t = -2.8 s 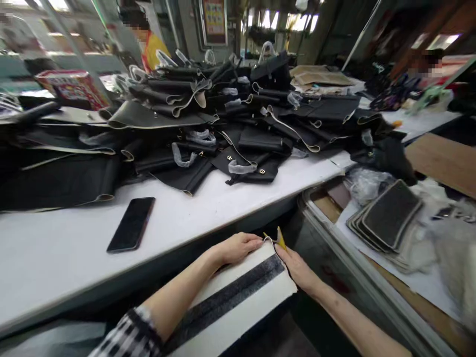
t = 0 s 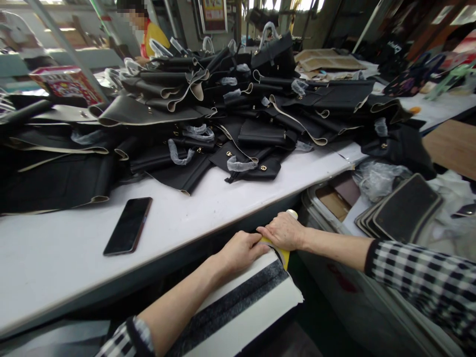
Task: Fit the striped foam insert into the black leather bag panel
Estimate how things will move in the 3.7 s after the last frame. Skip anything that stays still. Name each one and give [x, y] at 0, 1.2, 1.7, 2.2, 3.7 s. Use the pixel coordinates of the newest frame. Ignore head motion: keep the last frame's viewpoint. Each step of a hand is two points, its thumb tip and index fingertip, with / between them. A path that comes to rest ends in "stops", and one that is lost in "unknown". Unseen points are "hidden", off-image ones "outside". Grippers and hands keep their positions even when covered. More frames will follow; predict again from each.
yellow notched scraper tool: [281, 243] [218, 264] [166, 291] [146, 302] [172, 299]
black leather bag with striped white bottom: [239, 300] [229, 312] [205, 328] [205, 324] [197, 333]
left hand: [269, 247]/[261, 255] [157, 301]/[172, 298] [152, 311]/[166, 306] [124, 320]/[144, 305] [105, 343]/[145, 319]
right hand: [258, 230]/[271, 237] [192, 256]/[217, 258] [124, 299]/[166, 284] [102, 332]/[150, 299] [134, 323]/[170, 301]

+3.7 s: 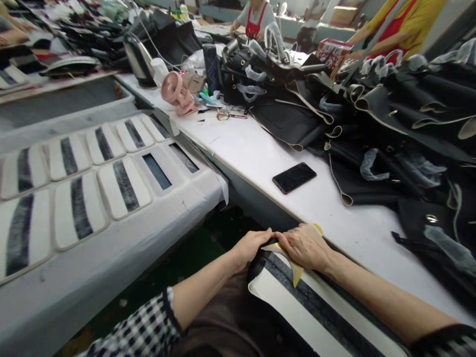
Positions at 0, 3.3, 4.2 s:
yellow notched scraper tool: [300, 256] [235, 310] [247, 318]
black leather bag with striped white bottom: [316, 305] [335, 327] [352, 341]
left hand: [276, 232]/[283, 243] [267, 240]/[278, 234] [290, 254]/[298, 251]
right hand: [276, 236]/[287, 250] [249, 291]/[236, 275] [256, 291]/[236, 289]

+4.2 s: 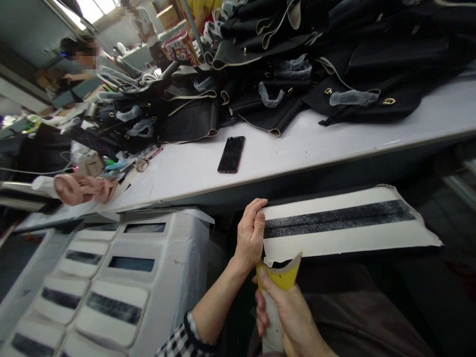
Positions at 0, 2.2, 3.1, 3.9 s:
yellow notched scraper tool: [275, 295] hidden [333, 133] [333, 133]
black leather bag with striped white bottom: [342, 224] [337, 227] [326, 223] [333, 224]
left hand: [260, 213]/[268, 203] [297, 264]/[271, 205] [288, 218]/[274, 199] [290, 220]/[282, 195]

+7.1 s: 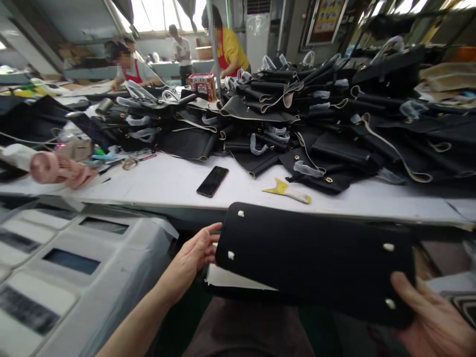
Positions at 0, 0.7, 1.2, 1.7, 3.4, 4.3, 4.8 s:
black base panel with metal studs: [312, 262] [271, 264] [272, 264] [273, 266] [271, 265] [269, 265] [265, 268]
left hand: [211, 231]/[223, 226] [215, 241]/[213, 241] [214, 243]/[213, 232] [214, 242]/[213, 232] [212, 244]/[213, 234] [213, 249]/[212, 237] [206, 266]/[200, 276]
right hand: [394, 272]/[379, 254] [315, 248]/[319, 237] unknown

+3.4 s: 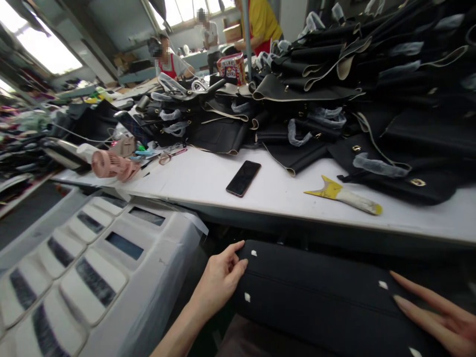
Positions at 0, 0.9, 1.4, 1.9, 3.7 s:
black base panel with metal studs: [324, 300] [320, 300] [318, 308] [312, 303] [302, 301]
left hand: [244, 259]/[244, 244] [246, 267]/[243, 249] [238, 287]/[231, 295] [234, 290]/[233, 278] [242, 269]/[232, 274]
right hand: [391, 294]/[387, 273] [398, 302]/[402, 281] unknown

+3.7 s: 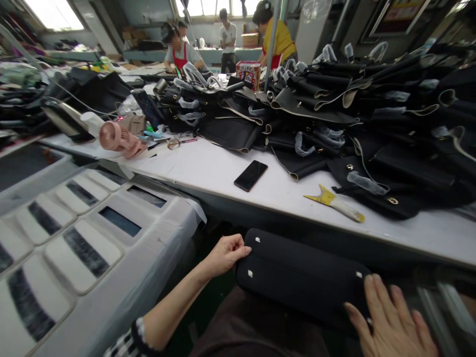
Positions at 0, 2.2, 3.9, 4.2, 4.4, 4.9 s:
black leather bag with striped white bottom: hidden hidden hidden [139, 261] [131, 266] outside
black base panel with metal studs: [301, 278] hidden hidden [36, 304] [63, 295] outside

